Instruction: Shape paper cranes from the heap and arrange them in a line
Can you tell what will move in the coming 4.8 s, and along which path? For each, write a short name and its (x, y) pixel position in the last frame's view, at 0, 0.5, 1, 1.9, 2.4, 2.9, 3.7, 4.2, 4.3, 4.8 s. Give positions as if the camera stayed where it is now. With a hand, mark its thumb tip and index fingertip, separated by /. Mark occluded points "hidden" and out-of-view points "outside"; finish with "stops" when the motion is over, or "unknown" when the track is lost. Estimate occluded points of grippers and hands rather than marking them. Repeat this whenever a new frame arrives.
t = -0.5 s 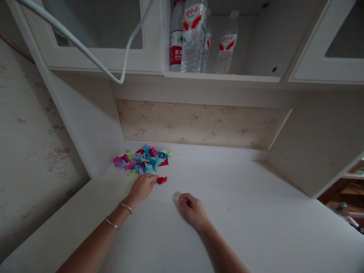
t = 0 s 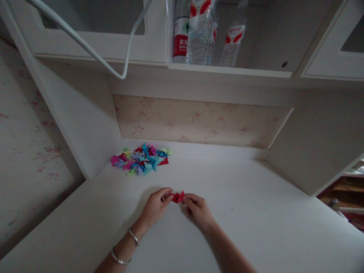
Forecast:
red paper crane: (178, 198) (179, 197) (179, 196) (179, 196) (179, 198) (180, 199) (181, 198) (182, 198) (182, 198) (205, 172)
left hand: (173, 196)/(174, 191) (174, 197)/(175, 199) (174, 196)/(175, 199) (174, 197)/(175, 200) (174, 198)/(176, 199) (175, 200)/(177, 201) stops
right hand: (184, 197)/(181, 199) (185, 198)/(183, 200) (186, 196)/(183, 199) (187, 194)/(183, 198) (187, 194)/(182, 200) (187, 194)/(183, 200) (189, 193)/(186, 198) (190, 192)/(186, 198) (190, 192)/(186, 198) (210, 170)/(208, 173)

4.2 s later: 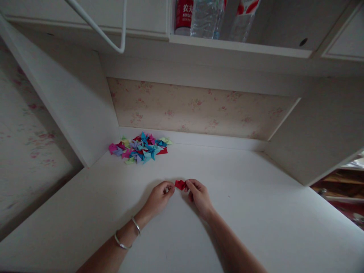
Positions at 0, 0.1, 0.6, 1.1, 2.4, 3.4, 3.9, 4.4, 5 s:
red paper crane: (180, 185) (180, 185) (205, 161) (217, 151) stops
left hand: (175, 187)/(177, 188) (175, 187)/(176, 188) (174, 189)/(176, 190) (176, 187)/(177, 191) (176, 186)/(176, 191) (174, 188)/(175, 190) (174, 188)/(174, 189) (142, 161)/(139, 162) (141, 161)/(140, 162)
right hand: (189, 180)/(184, 186) (188, 180)/(184, 186) (210, 159)/(207, 162) (220, 148)/(218, 150) (219, 145)/(221, 144) (201, 166)/(204, 169) (197, 179)/(198, 182) (197, 179)/(196, 178) (196, 179)/(195, 178)

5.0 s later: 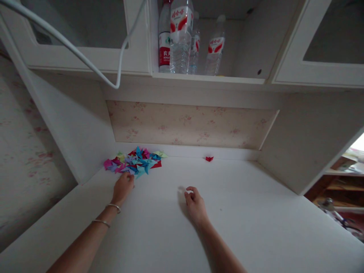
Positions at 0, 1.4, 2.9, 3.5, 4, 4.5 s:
lavender paper crane: (131, 171) (177, 193) (177, 193) (177, 196) (189, 173) (198, 163)
left hand: (134, 176)/(133, 177) (171, 194)/(169, 190) (170, 194)/(170, 191) (171, 195)/(170, 194) (184, 172)/(183, 172) (193, 162)/(194, 162)
right hand: (186, 192)/(186, 191) (183, 196)/(180, 195) (184, 194)/(183, 197) (184, 194)/(183, 196) (183, 194)/(182, 196) (180, 201)/(176, 202)

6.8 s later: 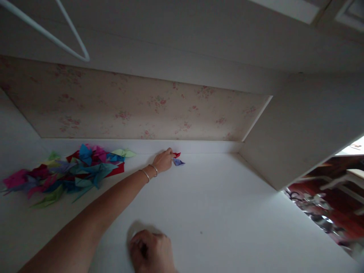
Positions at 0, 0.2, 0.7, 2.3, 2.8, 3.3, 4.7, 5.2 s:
bright blue paper crane: hidden hidden hidden (72, 186) (86, 171) (84, 193) (75, 267) (74, 269)
left hand: (172, 159)/(176, 159) (174, 161)/(175, 160) (172, 159)/(171, 160) (79, 243)/(86, 242) (74, 242)/(83, 241) (81, 237)/(91, 237) (84, 267)/(100, 245) (83, 264)/(99, 248)
right hand: (137, 248)/(129, 247) (138, 248)/(129, 247) (138, 250)/(129, 248) (96, 227)/(95, 225) (78, 184)/(78, 181) (97, 184)/(101, 182) (92, 256)/(96, 249) (96, 253)/(96, 252)

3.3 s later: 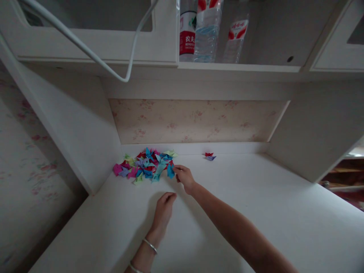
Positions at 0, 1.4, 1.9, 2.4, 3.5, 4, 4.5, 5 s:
bright blue paper crane: (170, 171) (187, 199) (186, 200) (188, 200) (215, 171) stops
left hand: (177, 192)/(178, 197) (186, 205)/(187, 199) (185, 204)/(188, 199) (187, 204)/(189, 200) (188, 206)/(190, 209) stops
right hand: (173, 167)/(171, 167) (190, 199)/(185, 201) (190, 199)/(185, 203) (191, 199)/(187, 197) (218, 170)/(216, 171) stops

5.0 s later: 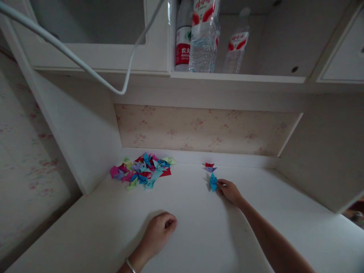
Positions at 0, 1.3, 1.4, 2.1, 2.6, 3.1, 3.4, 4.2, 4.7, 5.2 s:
pale turquoise paper crane: (149, 184) (149, 184) (149, 184) (149, 184) (151, 184) (179, 197) (193, 219) (192, 213) (192, 216) (197, 194)
left hand: (175, 221)/(177, 226) (174, 220)/(177, 224) (174, 221)/(177, 223) (146, 188)/(147, 184) (149, 189)/(150, 185) (171, 203)/(171, 192) (186, 218)/(184, 208) (186, 216)/(188, 217) (184, 214)/(184, 211) (190, 192)/(189, 191)
right hand: (218, 183)/(215, 184) (224, 180)/(224, 179) (226, 182)/(227, 181) (185, 230)/(183, 232) (190, 227)/(189, 229) (201, 216)/(197, 209) (200, 213)/(198, 222) (204, 210)/(200, 219) (202, 213)/(200, 221) (201, 215)/(197, 219)

